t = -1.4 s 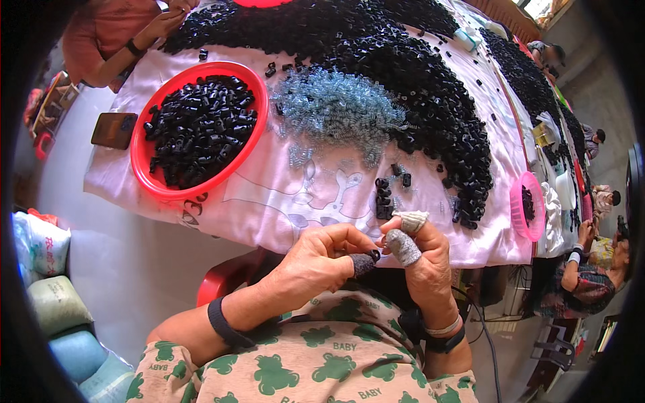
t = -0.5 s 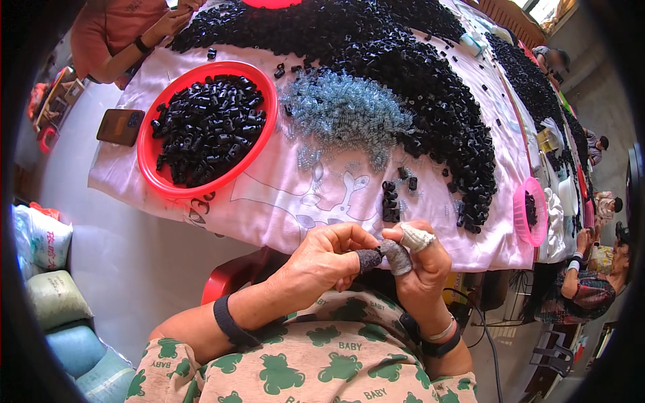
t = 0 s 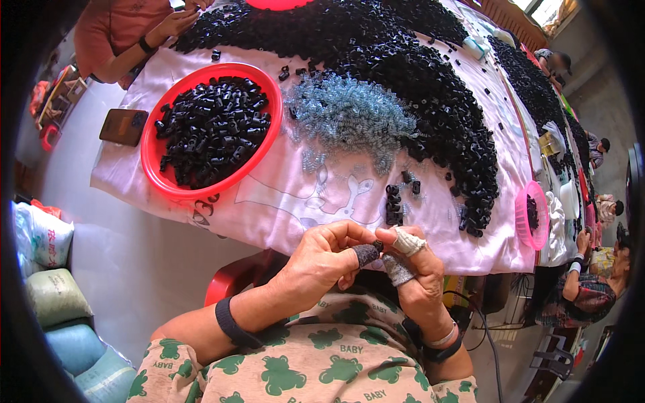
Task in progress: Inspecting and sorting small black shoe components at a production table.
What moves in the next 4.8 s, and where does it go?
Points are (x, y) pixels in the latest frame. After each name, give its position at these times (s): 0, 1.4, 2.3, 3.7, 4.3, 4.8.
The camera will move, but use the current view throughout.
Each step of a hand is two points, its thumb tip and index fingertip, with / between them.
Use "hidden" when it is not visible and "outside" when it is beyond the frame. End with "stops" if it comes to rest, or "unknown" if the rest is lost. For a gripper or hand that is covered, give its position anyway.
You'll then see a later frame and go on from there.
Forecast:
left hand: (375, 250)/(378, 242) (371, 249)/(373, 243) (370, 248)/(375, 247) (367, 245)/(364, 245) stops
right hand: (385, 265)/(378, 237) (392, 264)/(384, 237) (387, 265)/(385, 240) (446, 179)/(434, 164) (469, 220)/(458, 198) (454, 216)/(442, 201)

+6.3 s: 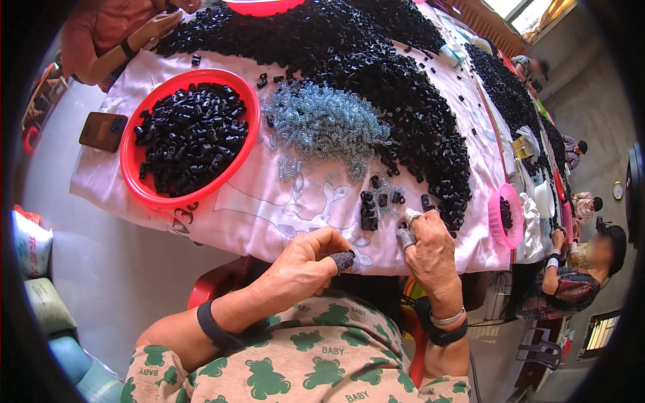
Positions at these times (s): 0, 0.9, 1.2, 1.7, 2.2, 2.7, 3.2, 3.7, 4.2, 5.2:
small black plastic component: (351, 254) (368, 250) (365, 251) (365, 252) (361, 248) (360, 248) (361, 249) (359, 254) (363, 251) (362, 259)
small black plastic component: hidden (388, 243) (379, 246) (371, 247) (366, 243) (362, 245) (364, 247) hidden hidden (364, 255)
left hand: (348, 261)/(351, 255) (366, 253)/(367, 249) (361, 254)/(363, 249) (358, 256)/(360, 253) (355, 250)/(357, 246) (352, 250)/(354, 245) (356, 254)/(359, 248) (352, 254)/(356, 250) (349, 252)/(362, 245) (357, 259)/(362, 263)
right hand: (415, 241)/(410, 224) (386, 259)/(395, 230) (381, 259)/(382, 236) (376, 260)/(373, 240) (368, 265)/(367, 237) (355, 265)/(366, 234) (356, 264)/(369, 235) (358, 265)/(369, 241) (352, 266)/(369, 239) (363, 266)/(372, 257)

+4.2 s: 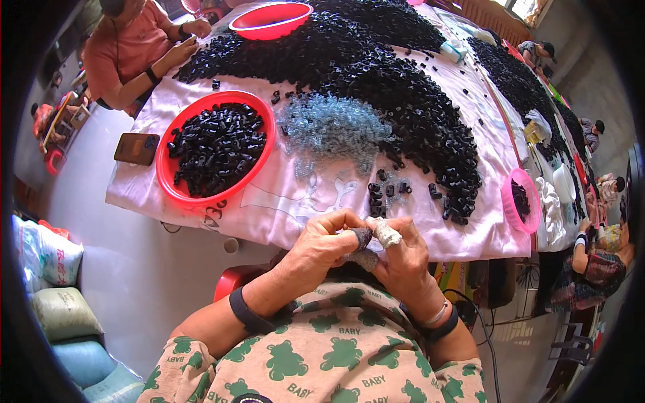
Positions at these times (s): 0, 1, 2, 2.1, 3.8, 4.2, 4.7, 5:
left hand: (356, 236)/(369, 230) (364, 242)/(371, 247) (362, 240)/(367, 241) (362, 240)/(368, 240) (362, 245)/(369, 246) stops
right hand: (362, 250)/(371, 222) (372, 250)/(378, 240) (361, 256)/(373, 234) (361, 255)/(374, 234) (370, 252)/(377, 236) (368, 253)/(376, 238) stops

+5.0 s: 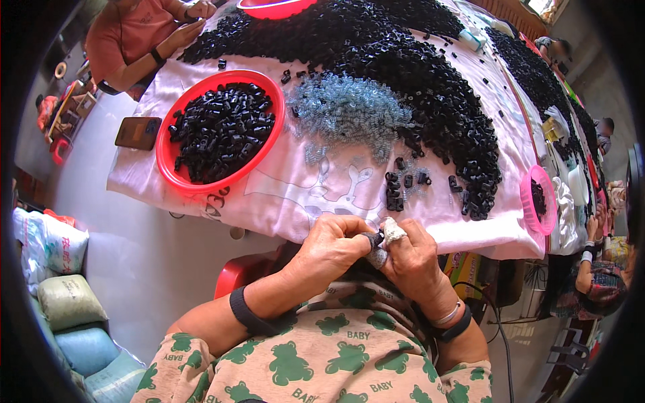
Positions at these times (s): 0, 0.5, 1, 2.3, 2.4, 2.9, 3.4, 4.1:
left hand: (370, 241)/(381, 242) (369, 234)/(376, 230) (374, 236)/(382, 235) (380, 240)/(391, 239) (376, 240)/(387, 237) (254, 131)/(269, 131) (375, 235)/(381, 239) (372, 241)/(380, 244)
right hand: (381, 249)/(388, 235) (376, 246)/(387, 219) (380, 248)/(389, 227) (380, 248)/(396, 237) (378, 249)/(391, 231) (398, 224)/(403, 213) (426, 216)/(428, 208) (436, 207)/(436, 189)

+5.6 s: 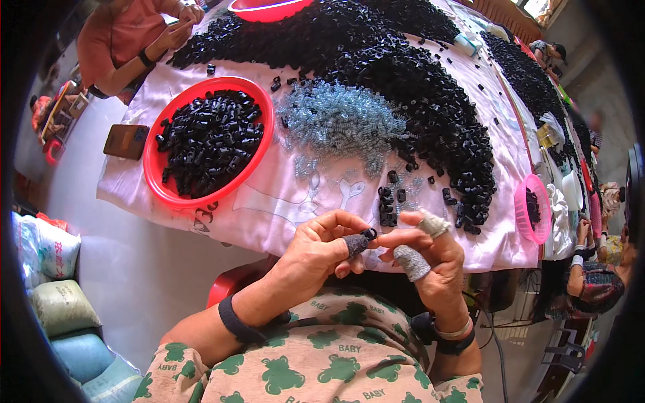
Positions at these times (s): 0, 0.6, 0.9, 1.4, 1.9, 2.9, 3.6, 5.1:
small black plastic component: (370, 234) (364, 237) (361, 234) (361, 235) (373, 248) (375, 249) (373, 242) (366, 241)
left hand: (361, 240)/(364, 228) (354, 248)/(364, 236) (354, 243)/(359, 234) (355, 243)/(360, 234) (361, 255)/(369, 245) (371, 255)/(373, 248) (369, 249)/(373, 239) (359, 246)/(365, 239)
right hand: (395, 256)/(404, 214) (408, 241)/(405, 226) (463, 217)/(460, 203) (453, 219)/(452, 205) (435, 227)/(438, 218) (386, 252)/(387, 237) (385, 260)/(380, 239) (450, 226)/(440, 207)

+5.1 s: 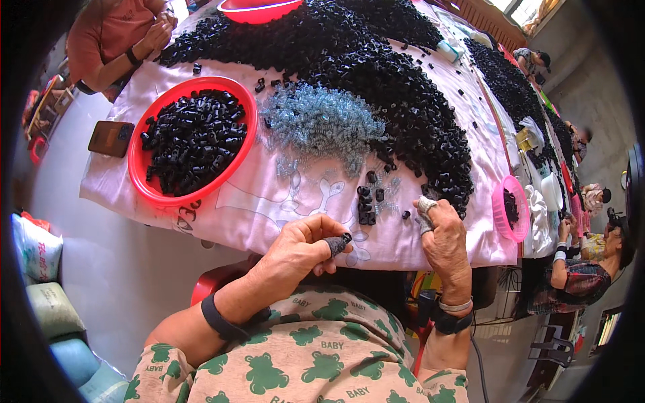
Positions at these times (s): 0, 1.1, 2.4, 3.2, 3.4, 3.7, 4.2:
left hand: (340, 243)/(345, 236) (344, 248)/(350, 239) (343, 245)/(350, 236) (346, 245)/(352, 241) (344, 247)/(350, 243) (341, 251)/(348, 251) (338, 251)/(347, 251)
right hand: (429, 224)/(419, 206) (365, 247)/(363, 228) (350, 254)/(354, 226) (356, 254)/(357, 232) (357, 253)/(364, 235) (356, 257)/(363, 241) (356, 259)/(361, 242)

